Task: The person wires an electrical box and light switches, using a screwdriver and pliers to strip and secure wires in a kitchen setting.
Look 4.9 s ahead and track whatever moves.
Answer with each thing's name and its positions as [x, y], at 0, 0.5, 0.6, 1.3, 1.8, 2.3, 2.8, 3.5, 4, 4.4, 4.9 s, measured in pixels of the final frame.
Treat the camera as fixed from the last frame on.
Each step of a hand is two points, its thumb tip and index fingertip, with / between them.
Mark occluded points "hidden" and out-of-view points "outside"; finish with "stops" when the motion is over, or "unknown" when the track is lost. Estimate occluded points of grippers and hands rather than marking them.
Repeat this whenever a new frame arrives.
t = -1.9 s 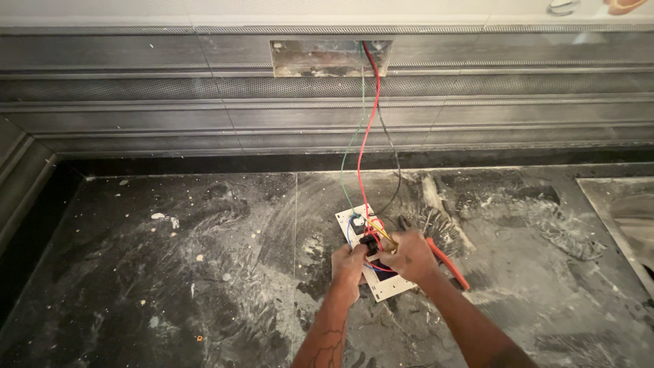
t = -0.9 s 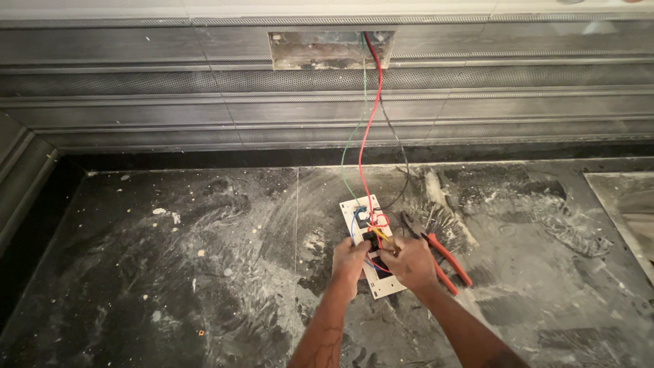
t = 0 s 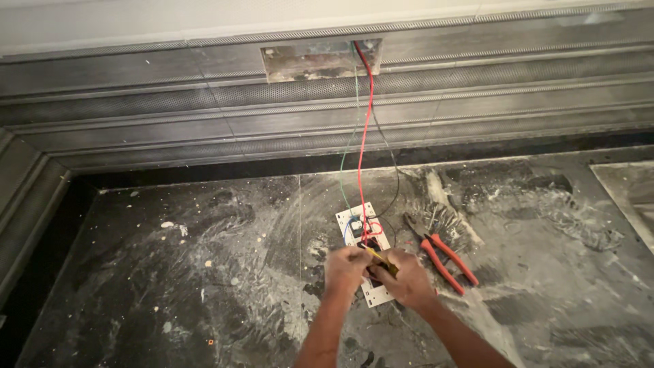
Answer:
white switch plate with wired modules: [367, 255] [366, 257] [367, 257] [367, 258] [365, 256] [365, 258] [369, 257] [372, 259] [373, 256] [379, 260] [369, 259]
yellow screwdriver: [383, 260] [373, 268] [378, 266] [374, 278] [390, 268] [389, 251] [387, 238] [386, 239] [391, 234] [402, 234] [392, 233]
left hand: [368, 253]/[368, 256] [367, 253]/[367, 259] [367, 258]/[371, 260] [364, 255]/[365, 257] [367, 252]/[368, 253] [367, 254]/[368, 254] [379, 263]/[371, 256] [372, 272]/[386, 242] [361, 257]/[350, 242] [367, 242]/[378, 254] [364, 244]/[373, 243]
right hand: [373, 268]/[375, 260] [378, 268]/[378, 266] [377, 267]/[378, 268] [379, 274]/[378, 266] [380, 273]/[383, 266] [374, 267]/[373, 272] [377, 254]/[382, 256] [387, 256]/[387, 259] [384, 254]/[385, 260] [392, 248]/[392, 252] [383, 264]/[385, 260]

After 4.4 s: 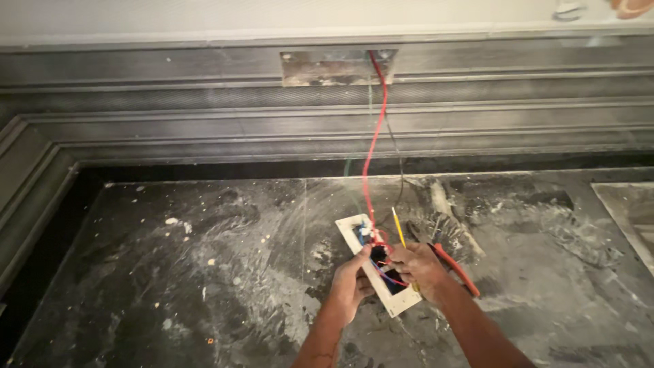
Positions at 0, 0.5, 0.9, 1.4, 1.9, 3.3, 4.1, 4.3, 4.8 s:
white switch plate with wired modules: [378, 265] [368, 264] [358, 260] [355, 261] [356, 263] [360, 260] [363, 261] stops
yellow screwdriver: [403, 240] [393, 239] [377, 232] [376, 230] [376, 232] [378, 225] [380, 245] [383, 243] [375, 251]
left hand: [366, 247]/[377, 259] [363, 248]/[373, 248] [352, 242]/[364, 244] [350, 238]/[358, 242] [348, 240]/[361, 245] [351, 236]/[369, 236] [365, 243]/[374, 247] [362, 246]/[373, 246] [360, 254]/[372, 249]
right hand: [392, 254]/[391, 258] [382, 269]/[384, 266] [374, 251]/[380, 254] [371, 246]/[381, 249] [371, 257]/[374, 255] [371, 256]/[372, 253] [372, 260]/[371, 256] [373, 268]/[373, 264] [372, 267]/[379, 257]

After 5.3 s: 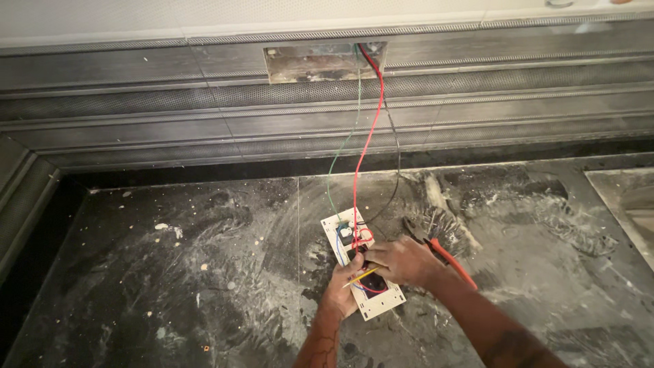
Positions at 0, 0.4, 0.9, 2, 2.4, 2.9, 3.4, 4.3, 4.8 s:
yellow screwdriver: [367, 273] [367, 269] [383, 235] [389, 246] [386, 241] [376, 249] [378, 249] [374, 255] [377, 249]
right hand: [372, 271]/[367, 258] [374, 269]/[368, 259] [386, 248]/[382, 239] [392, 253]/[396, 245] [393, 251]/[390, 238] [377, 238]/[386, 234] [385, 250]/[382, 233] [384, 250]/[387, 239] [383, 246]/[385, 232]

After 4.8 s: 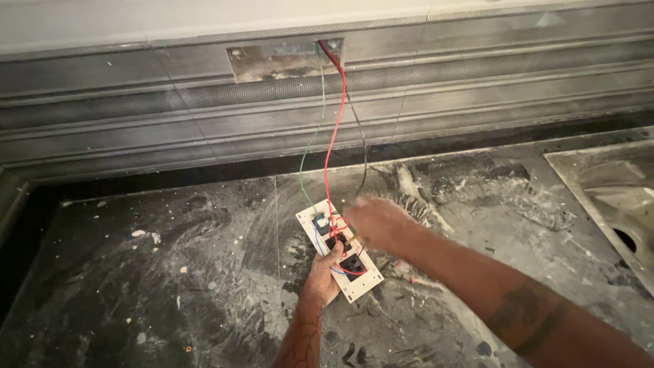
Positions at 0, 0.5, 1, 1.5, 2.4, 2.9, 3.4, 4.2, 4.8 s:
yellow screwdriver: [353, 239] [352, 240] hidden hidden [358, 246] [358, 245] [358, 244] [364, 247] [359, 247]
left hand: [339, 245]/[347, 237] [340, 246]/[345, 237] [342, 246]/[346, 238] [342, 246]/[346, 239] [345, 250]/[349, 241] [348, 251]/[351, 241] stops
right hand: [358, 236]/[359, 222] [360, 237]/[361, 228] [358, 233]/[355, 227] [361, 239]/[362, 232] [387, 250]/[386, 246] [377, 249]/[378, 245] [374, 245]/[376, 239] [378, 244]/[380, 236] [384, 255]/[385, 250]

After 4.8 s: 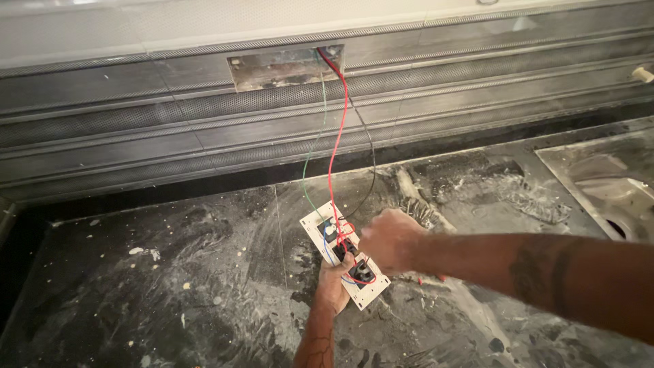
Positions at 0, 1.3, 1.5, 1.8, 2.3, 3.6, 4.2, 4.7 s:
white switch plate with wired modules: [345, 256] [344, 251] [347, 254] [347, 256] [341, 255] [321, 247] [328, 246] [354, 246]
yellow screwdriver: [360, 252] [360, 254] [360, 254] [376, 224] [352, 252] [398, 267] [391, 283] [400, 305]
left hand: [350, 256]/[349, 238] [349, 253]/[349, 238] [348, 250]/[351, 242] [317, 245]/[356, 236] [315, 245]/[349, 238] [308, 244]/[320, 231] [334, 288]/[320, 278] [389, 292]/[388, 297]
right hand: [385, 259]/[385, 254] [387, 263]/[386, 258] [379, 256]/[379, 251] [385, 236]/[391, 225] [345, 267]/[356, 261] [388, 282]/[390, 281] [400, 300]/[395, 279] [409, 304]/[400, 296]

